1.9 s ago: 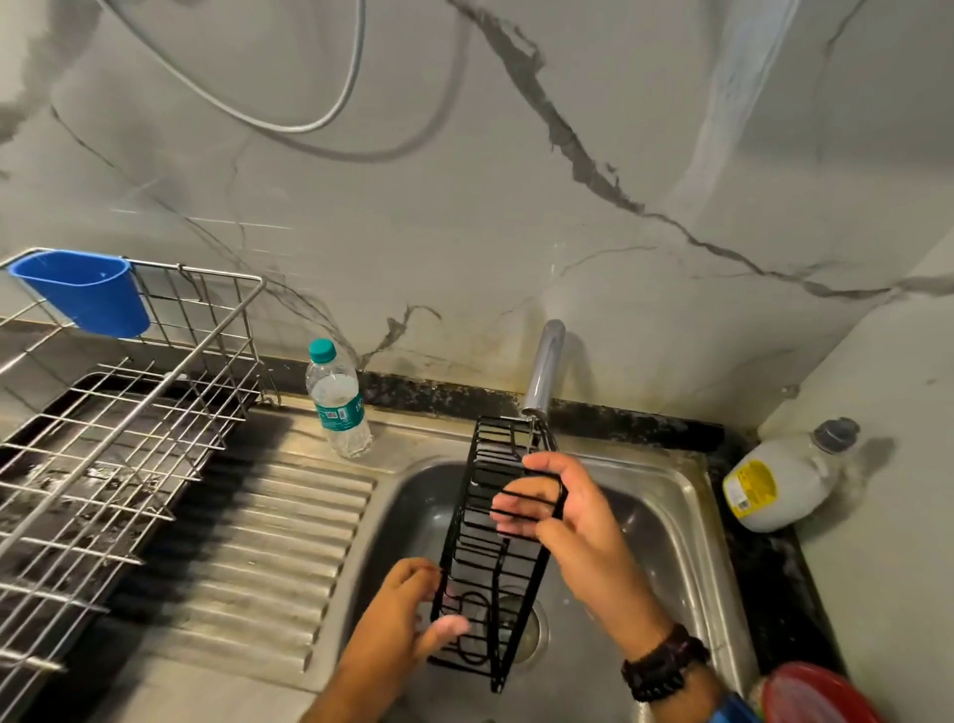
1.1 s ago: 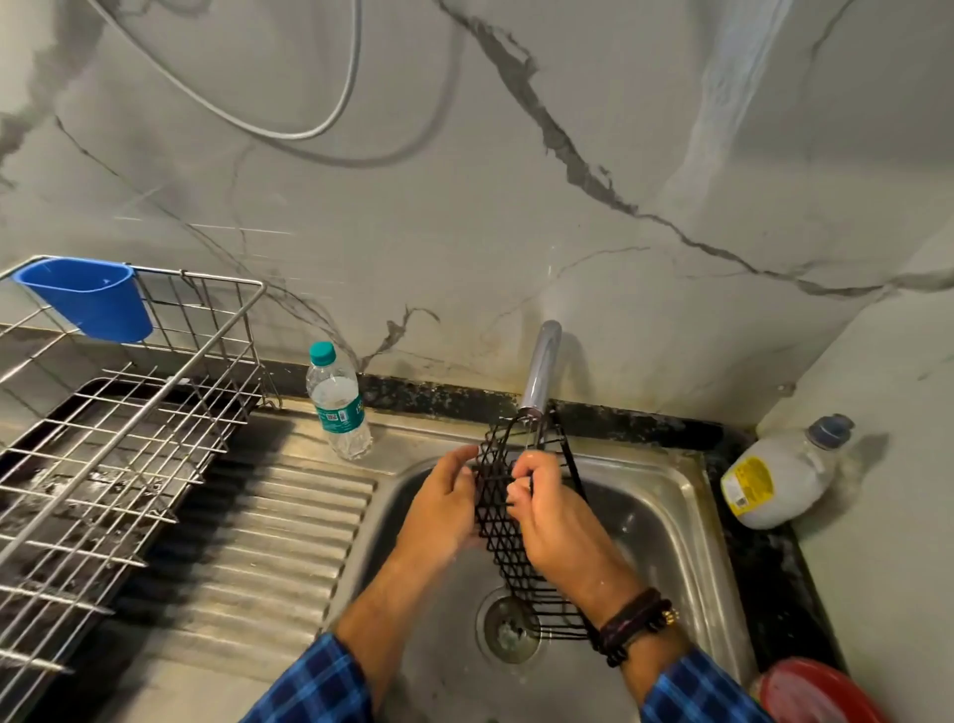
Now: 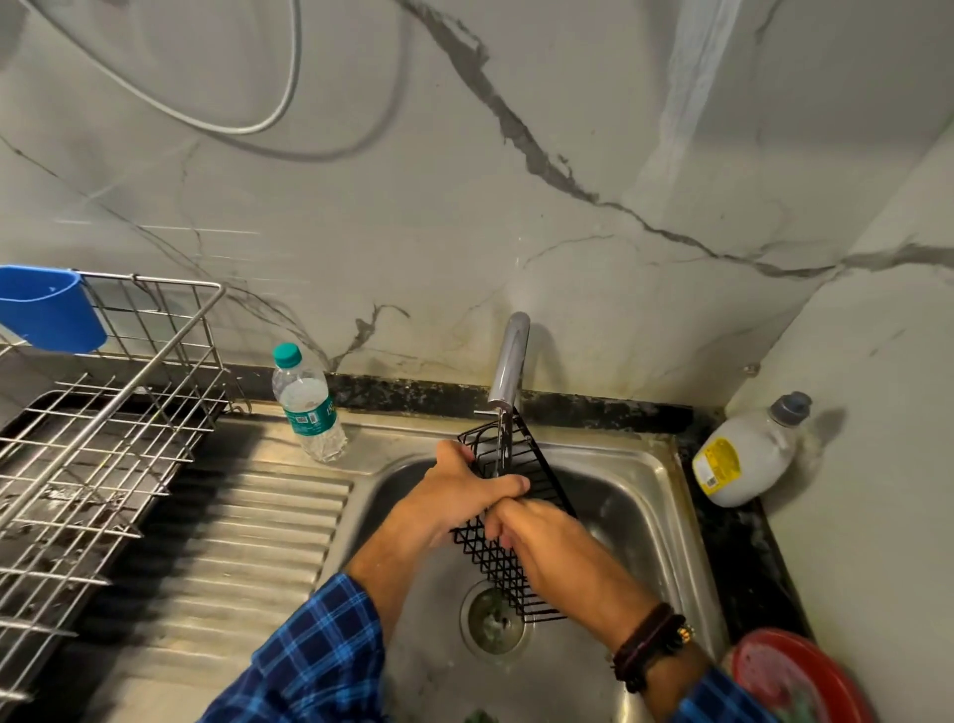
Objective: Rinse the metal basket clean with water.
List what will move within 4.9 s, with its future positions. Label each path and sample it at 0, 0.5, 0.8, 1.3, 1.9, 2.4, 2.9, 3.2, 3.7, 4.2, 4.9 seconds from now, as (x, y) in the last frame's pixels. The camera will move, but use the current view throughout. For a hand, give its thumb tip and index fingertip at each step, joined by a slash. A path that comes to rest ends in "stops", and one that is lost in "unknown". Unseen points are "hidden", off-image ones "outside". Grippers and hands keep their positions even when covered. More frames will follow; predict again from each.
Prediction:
black wire basket: (516, 519) (503, 512) (511, 514) (535, 551) (558, 577) (538, 557) (570, 544) (560, 539) (527, 510) (561, 513) (541, 453)
left hand: (528, 481)/(474, 457) (512, 463)/(460, 440) (519, 468)/(469, 439) (509, 501)/(461, 475) (482, 510)/(464, 514) (421, 508)/(450, 549) (443, 495)/(473, 540) (437, 489)/(465, 535) (401, 500)/(440, 518) (436, 464)/(474, 479) (413, 440)/(437, 448)
right hand: (509, 527)/(487, 535) (537, 487)/(521, 490) (558, 462)/(485, 435) (519, 432)/(506, 424) (514, 471)/(510, 478) (605, 497)/(609, 497) (658, 475)/(651, 498) (639, 466)/(643, 492) (614, 439)/(603, 413) (669, 476)/(673, 432) (654, 406)/(647, 377)

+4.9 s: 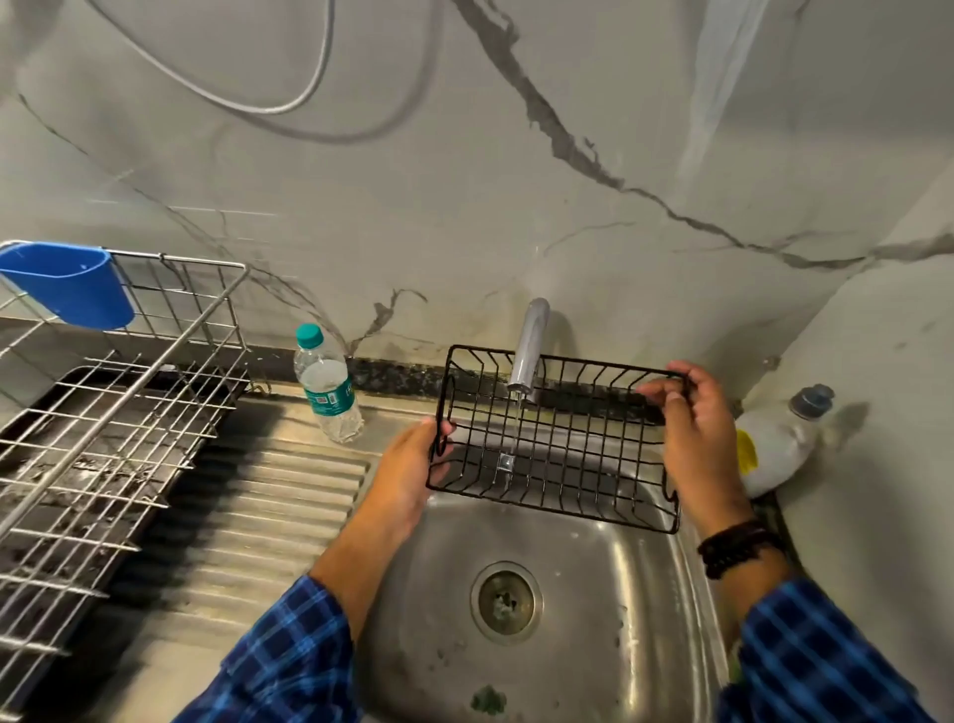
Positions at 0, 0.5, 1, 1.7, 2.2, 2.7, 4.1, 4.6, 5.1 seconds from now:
black wire basket: (558, 438) (575, 418) (529, 434) (538, 434) (523, 433) (492, 438) (421, 425) (418, 436) (423, 465)
left hand: (431, 422)/(454, 431) (450, 395)/(470, 425) (405, 408)/(429, 416) (430, 418)/(432, 400) (400, 433)/(420, 422) (379, 437)/(389, 424) (300, 423)/(326, 426) (304, 447)/(332, 441) (303, 465)/(321, 458)
right hand: (673, 395)/(666, 365) (676, 361)/(675, 343) (625, 400)/(649, 360) (480, 469)/(529, 447) (583, 529)/(549, 459) (592, 488)/(600, 480) (517, 472)/(512, 484) (510, 449)/(505, 425) (516, 462)/(510, 428)

